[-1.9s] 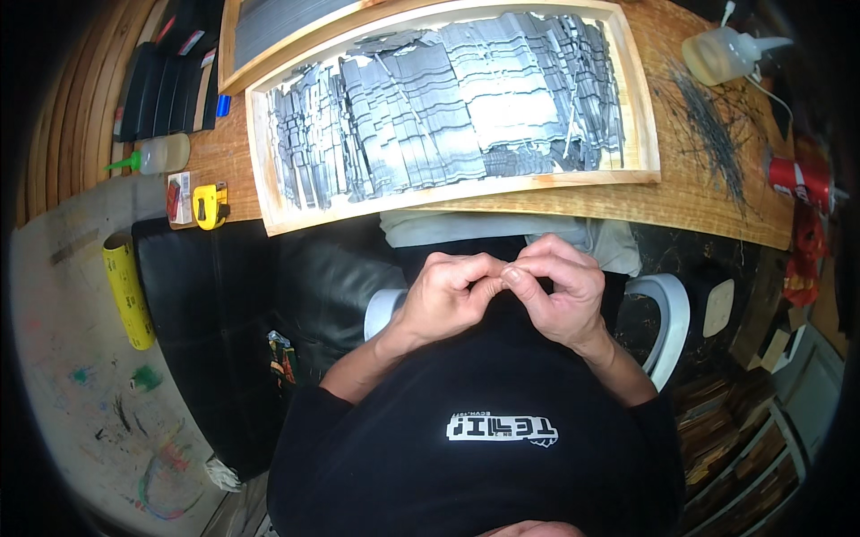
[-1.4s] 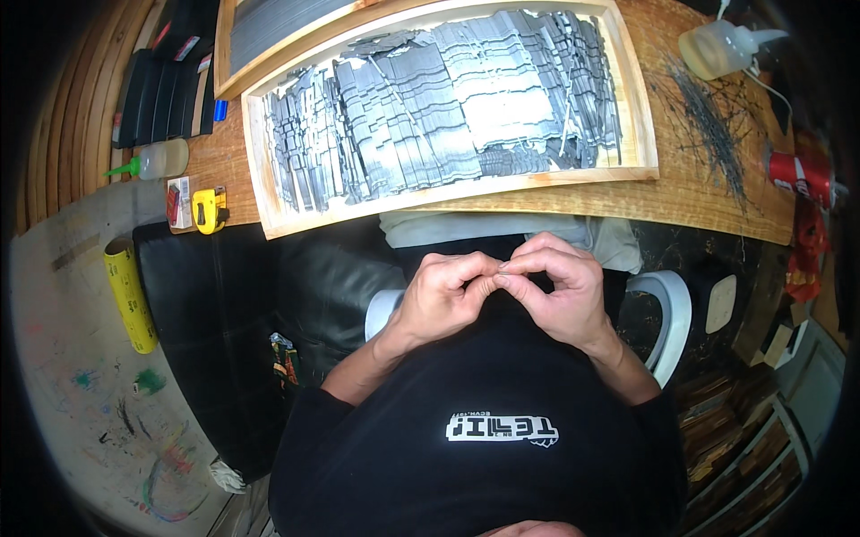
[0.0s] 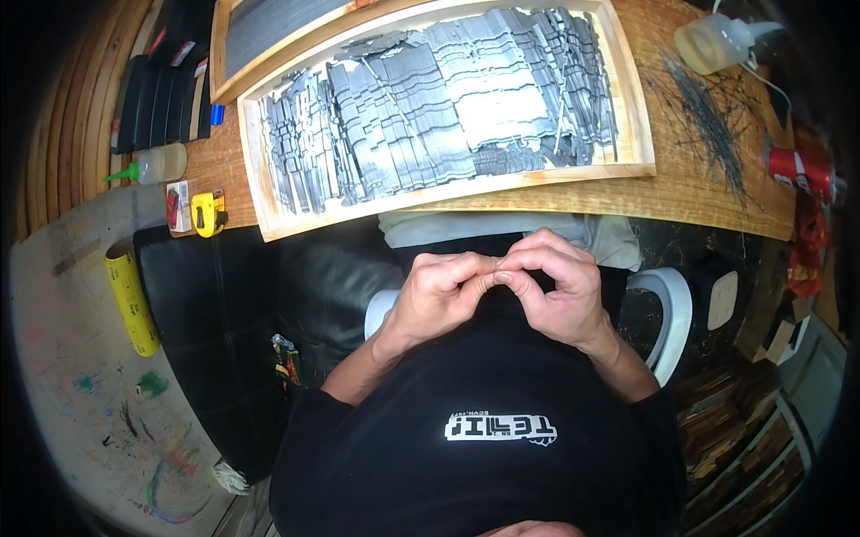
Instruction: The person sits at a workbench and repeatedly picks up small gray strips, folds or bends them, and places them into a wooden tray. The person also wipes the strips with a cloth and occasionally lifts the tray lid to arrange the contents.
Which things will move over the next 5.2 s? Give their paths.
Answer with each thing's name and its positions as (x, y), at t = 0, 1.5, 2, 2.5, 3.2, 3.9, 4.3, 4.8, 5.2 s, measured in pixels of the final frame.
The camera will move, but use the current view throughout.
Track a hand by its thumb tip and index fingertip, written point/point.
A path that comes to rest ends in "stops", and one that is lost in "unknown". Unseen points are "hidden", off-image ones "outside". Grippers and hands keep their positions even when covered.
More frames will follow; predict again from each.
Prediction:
flat gray strip: hidden hidden (497, 257) (496, 250) (494, 241) (560, 263) (552, 253) (514, 226) (497, 207)
left hand: (502, 276)/(505, 266) (529, 218)/(549, 197) (504, 266)/(501, 257) (503, 269)/(506, 251) (483, 233)/(495, 216) (557, 215)/(566, 217) (550, 235)/(557, 224) (507, 198)/(511, 182) (487, 179)/(495, 165)
right hand: (502, 273)/(505, 265) (538, 235)/(543, 216) (499, 267)/(498, 250) (500, 267)/(499, 258) (526, 278)/(539, 273) (556, 312)/(569, 308) (553, 311)/(567, 302) (542, 275)/(548, 256) (549, 261)/(548, 238)

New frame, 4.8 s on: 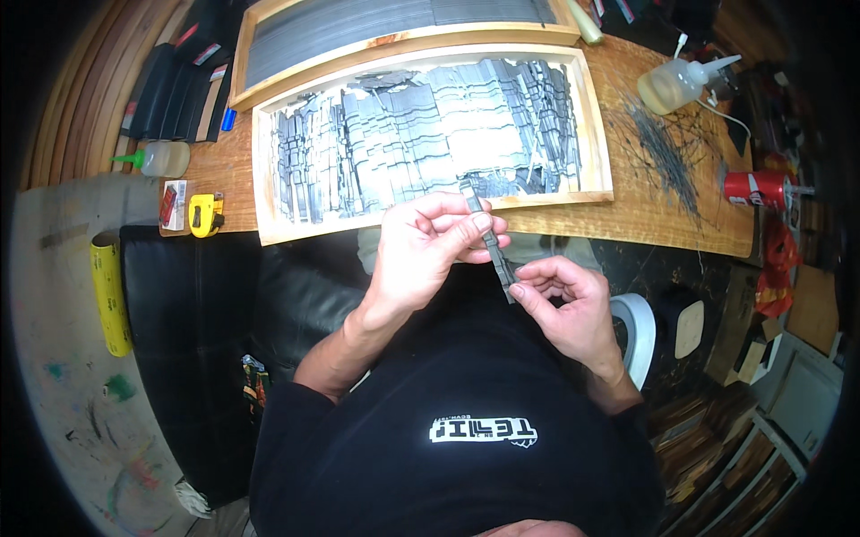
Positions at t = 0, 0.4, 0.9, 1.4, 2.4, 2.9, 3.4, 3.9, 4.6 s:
flat gray strip: (490, 244) (476, 227) (432, 24) outside hidden hidden hidden hidden hidden
thin dark gray strip: hidden (500, 246) (610, 155) (657, 136) (646, 134) (640, 134) (637, 135) (656, 132) (498, 165)
left hand: (486, 218)/(489, 205) (471, 200)/(477, 190) (430, 0)/outside outside (427, 4)/outside (513, 6)/outside (524, 6)/(538, 8) (524, 11)/(534, 12) (471, 207)/(497, 188)
right hand: (514, 289)/(519, 272) (520, 275)/(520, 255) (601, 185)/(606, 167) (627, 176)/(636, 168) (621, 176)/(629, 168) (618, 174)/(626, 168) (617, 174)/(624, 171) (629, 174)/(636, 168) (508, 226)/(504, 206)

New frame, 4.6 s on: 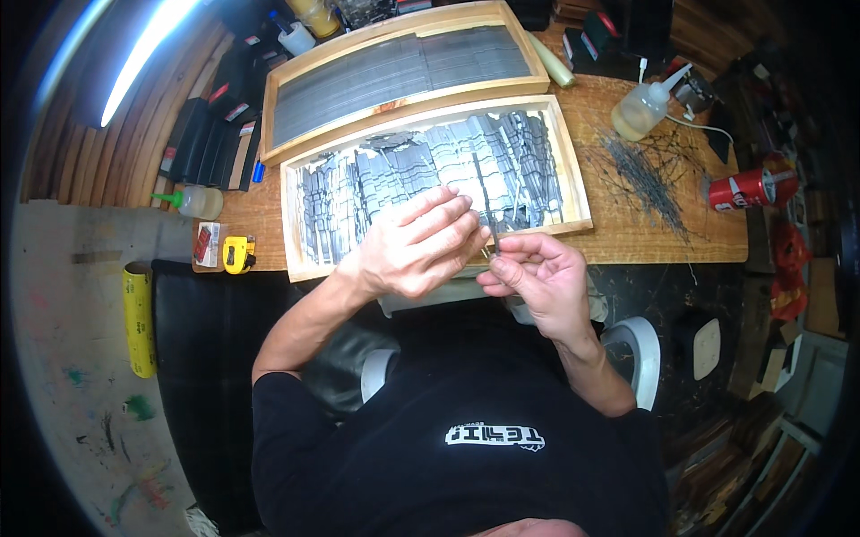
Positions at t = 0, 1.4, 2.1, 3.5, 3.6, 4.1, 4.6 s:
thin dark gray strip: (486, 208) (466, 267) (460, 259) (511, 44) (511, 45) (447, 53) (438, 52)
left hand: (464, 245)/(483, 227) (443, 241)/(446, 226) (445, 235)/(446, 228) (382, 207)/(372, 197) stops
right hand: (498, 260)/(494, 243) (489, 299)/(489, 278) (483, 305)/(487, 292) (521, 63)/(529, 65) (520, 64)/(528, 65) (469, 63)/(473, 61) (463, 64)/(466, 61)

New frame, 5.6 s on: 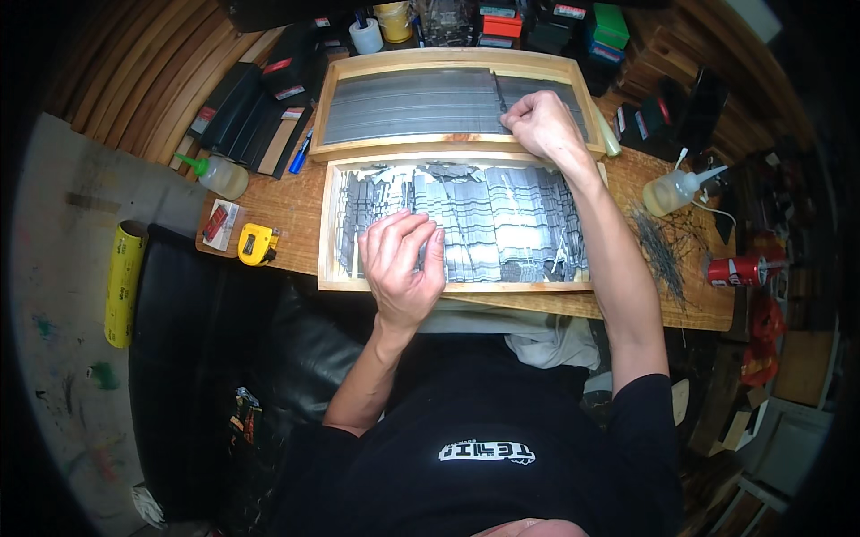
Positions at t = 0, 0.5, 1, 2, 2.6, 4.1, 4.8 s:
right hand: (509, 122)/(513, 123) (514, 113)/(511, 108) (509, 104)/(502, 96) (508, 93)/(495, 87) (517, 99)/(502, 94) (505, 102)/(516, 97) (508, 89)/(525, 95)

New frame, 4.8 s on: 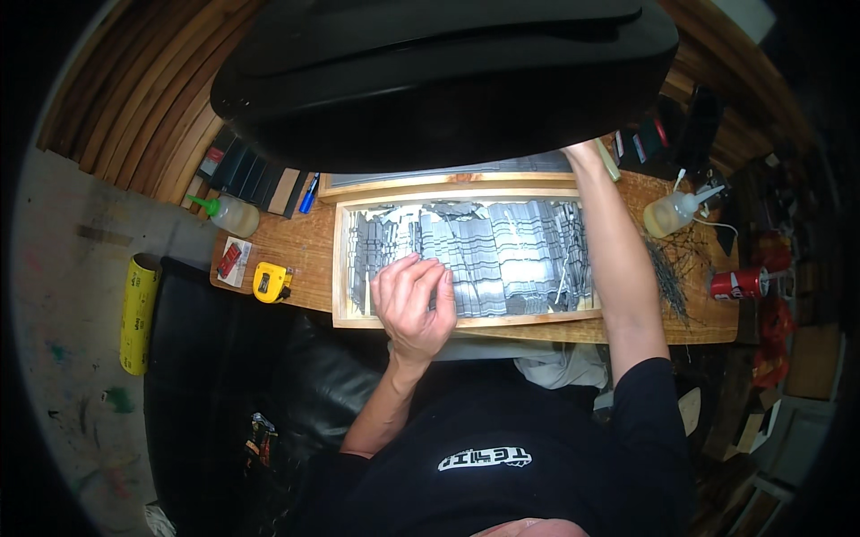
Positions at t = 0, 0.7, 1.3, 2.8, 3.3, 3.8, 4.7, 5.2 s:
right hand: (506, 121)/(523, 125) (517, 131)/(531, 137) (535, 127)/(542, 134) (488, 122)/(507, 122) (502, 128)/(504, 123) (500, 116)/(498, 116) (502, 127)/(510, 130) (503, 133)/(507, 130)

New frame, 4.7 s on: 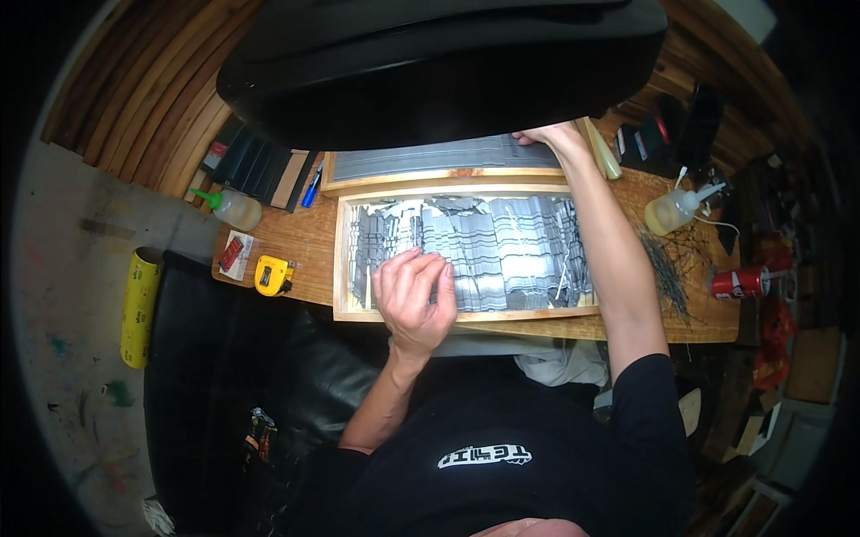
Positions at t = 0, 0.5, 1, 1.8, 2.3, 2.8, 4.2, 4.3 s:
wooden tray of loose gray strips: (474, 252) (474, 252) (474, 252) (474, 252) (474, 252) (479, 257) (489, 333) (486, 315)
left hand: (447, 267)/(444, 260) (450, 268)/(447, 261) (448, 268)/(446, 261) (446, 266)/(442, 259) (373, 288)/(375, 279) (352, 314)/(347, 317) (465, 415)/(489, 373) (479, 408)/(495, 368)
right hand: (506, 123)/(514, 127) (507, 129)/(511, 127) (520, 118)/(514, 114) (444, 111)/(452, 127) (544, 297)/(543, 296) (462, 389)/(461, 373) (613, 333)/(570, 338) (652, 332)/(600, 334)

